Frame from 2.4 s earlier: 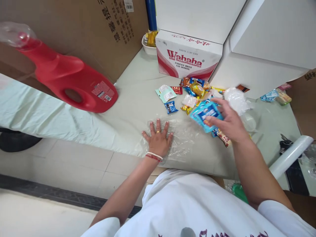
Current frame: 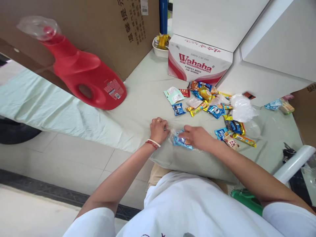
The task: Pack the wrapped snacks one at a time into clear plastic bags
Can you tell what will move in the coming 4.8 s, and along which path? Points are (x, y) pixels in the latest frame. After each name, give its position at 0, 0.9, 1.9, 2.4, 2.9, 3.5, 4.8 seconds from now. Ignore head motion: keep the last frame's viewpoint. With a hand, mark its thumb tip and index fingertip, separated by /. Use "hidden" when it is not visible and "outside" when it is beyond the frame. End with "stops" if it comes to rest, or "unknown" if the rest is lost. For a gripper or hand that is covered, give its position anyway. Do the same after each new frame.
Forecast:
light blue snack packets: (183, 140) (184, 137) (219, 137) (281, 118) (282, 102) (286, 104) (286, 104)
clear plastic bag: (180, 139) (190, 139) (219, 137) (281, 118) (283, 102) (286, 104) (286, 104)
left hand: (168, 129)/(167, 129) (186, 143)/(188, 137) (205, 146)/(209, 141) unknown
right hand: (186, 137)/(180, 137) (201, 138)/(199, 138) (223, 140)/(222, 133) (293, 112)/(291, 113) (292, 98)/(291, 98) (229, 103)/(226, 102) (219, 138)/(218, 143)

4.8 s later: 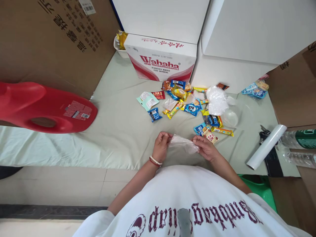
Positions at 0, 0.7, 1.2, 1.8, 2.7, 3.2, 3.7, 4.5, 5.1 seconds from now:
clear plastic bag: (183, 144) (175, 136) (184, 135) (180, 132) (177, 134) (178, 140) (184, 145) (168, 139) (173, 142)
dark blue snack packets: (213, 120) (213, 120) (213, 120) (213, 120) (213, 120) (213, 120) (213, 120) (212, 122) (201, 117)
left hand: (168, 133)/(167, 137) (181, 137)/(178, 140) (175, 138)/(173, 138) (166, 134)/(164, 136) (167, 133)/(163, 134) (161, 131)/(157, 133) (169, 154)/(172, 145) (158, 158)/(156, 143) (159, 165)/(162, 148)
right hand: (193, 140)/(194, 143) (192, 139)/(192, 139) (195, 135)/(197, 136) (192, 132)/(192, 133) (187, 130)/(189, 130) (195, 129)/(197, 132) (204, 146)/(203, 146) (212, 125)/(217, 122) (200, 123)/(199, 113)

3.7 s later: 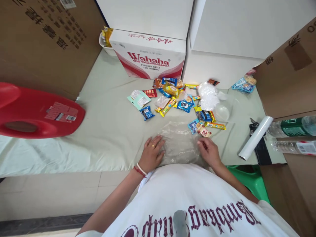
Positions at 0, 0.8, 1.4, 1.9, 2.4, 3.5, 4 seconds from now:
clear plastic bag: (179, 142) (163, 137) (168, 140) (171, 134) (167, 138) (169, 140) (173, 139)
dark blue snack packets: (205, 116) (205, 117) (194, 113) (190, 110) (166, 136) (164, 151) (164, 151)
left hand: (164, 151)/(167, 142) (153, 156)/(150, 142) (155, 163)/(157, 147) (163, 160)/(161, 139) (165, 160)/(156, 138) (155, 170)/(160, 163) (152, 141)/(148, 136)
right hand: (198, 141)/(198, 142) (206, 120)/(210, 117) (194, 119)/(192, 110) (192, 115)/(192, 103) (174, 139)/(170, 132) (189, 154)/(186, 151) (185, 130)/(185, 130)

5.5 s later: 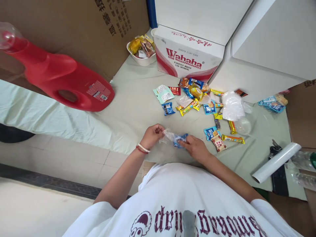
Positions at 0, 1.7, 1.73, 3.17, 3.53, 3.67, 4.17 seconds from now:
clear plastic bag: (174, 138) (198, 142) (201, 142) (265, 100) stops
dark blue snack packets: (181, 140) (199, 142) (203, 142) (265, 100) stops
white plastic bowl: (142, 52) (142, 52) (142, 52) (142, 52) (142, 50) (141, 55) (151, 80)
left hand: (165, 133)/(164, 132) (190, 149)/(190, 140) (188, 147)/(188, 139) (143, 97)/(143, 95) (144, 64)/(145, 60) (143, 66)/(145, 68) (140, 98)/(143, 98)
right hand: (186, 144)/(178, 142) (201, 144)/(199, 136) (207, 143)/(205, 135) unknown

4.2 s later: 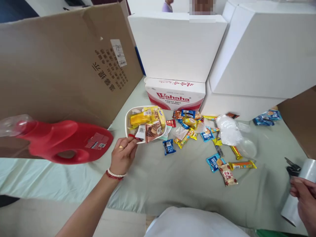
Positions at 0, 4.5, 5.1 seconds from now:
white plastic bowl: (145, 124) (287, 124) (287, 124)
clear plastic bag: hidden (224, 164) (205, 168)
left hand: (136, 144)/(139, 142) (160, 184)/(159, 184) (199, 167)/(196, 175)
right hand: (297, 180)/(298, 180) (233, 166)/(230, 165) (210, 171)/(210, 172)

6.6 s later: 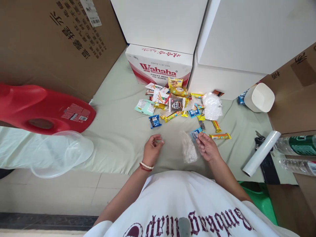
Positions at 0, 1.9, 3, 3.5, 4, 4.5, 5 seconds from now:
clear plastic bag: (189, 147) (170, 133) (178, 141) (172, 144) (179, 142) (176, 142) (173, 144)
left hand: (166, 140)/(162, 137) (136, 129)/(139, 137) (174, 143)/(161, 134) (147, 143)/(143, 139) (167, 137)/(166, 132) (157, 145)/(162, 142) (155, 138)/(159, 141)
right hand: (198, 135)/(200, 138) (191, 132)/(191, 137) (193, 144)/(189, 153) (194, 147)/(195, 155) (192, 153)/(194, 157) (190, 147)/(190, 141) (174, 171)/(171, 171)

